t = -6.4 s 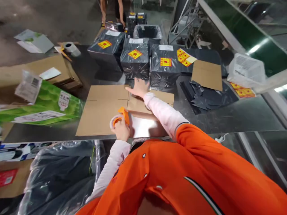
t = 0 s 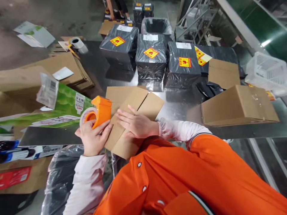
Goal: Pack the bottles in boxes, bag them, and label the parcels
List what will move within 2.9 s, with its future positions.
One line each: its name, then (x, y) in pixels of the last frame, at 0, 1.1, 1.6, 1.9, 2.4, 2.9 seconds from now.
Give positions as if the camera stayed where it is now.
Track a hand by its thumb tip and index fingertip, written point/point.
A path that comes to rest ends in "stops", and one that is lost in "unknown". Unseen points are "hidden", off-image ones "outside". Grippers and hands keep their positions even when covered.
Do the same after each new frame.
orange tape dispenser: (97, 113) (152, 83) (151, 85) (139, 105) (141, 110) (97, 182)
open brown cardboard box: (132, 121) (131, 121) (132, 120) (138, 119) (138, 125) (140, 118)
left hand: (109, 124)/(109, 124) (162, 80)/(158, 82) (157, 79)/(158, 78) (142, 105)/(135, 96) (142, 119)/(139, 104) (91, 201)/(100, 173)
right hand: (121, 138)/(115, 124) (121, 134)/(110, 126) (122, 138)/(112, 125) (128, 144)/(119, 131) (134, 89)/(136, 90) (134, 89)/(142, 90)

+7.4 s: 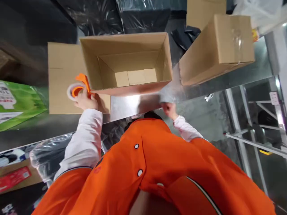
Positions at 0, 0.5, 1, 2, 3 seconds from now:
orange tape dispenser: (79, 88) (84, 95) stops
bubble wrap sheet: hidden (149, 114) (133, 147) (110, 162) (107, 183)
left hand: (94, 96)/(86, 90) (127, 123)/(128, 119) (140, 143)/(142, 128) (95, 143)/(96, 142) (88, 171)/(91, 165)
right hand: (165, 94)/(162, 101) (153, 112)/(154, 110) unknown

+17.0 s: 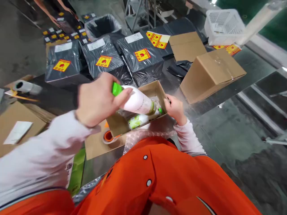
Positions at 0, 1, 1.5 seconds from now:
bubble wrap sheet: (146, 136) (146, 136) (152, 136)
white bottle with green cap: (135, 100) (138, 107) (139, 109)
right hand: (165, 100)/(163, 96) (175, 100)/(170, 96) (152, 133)/(155, 133)

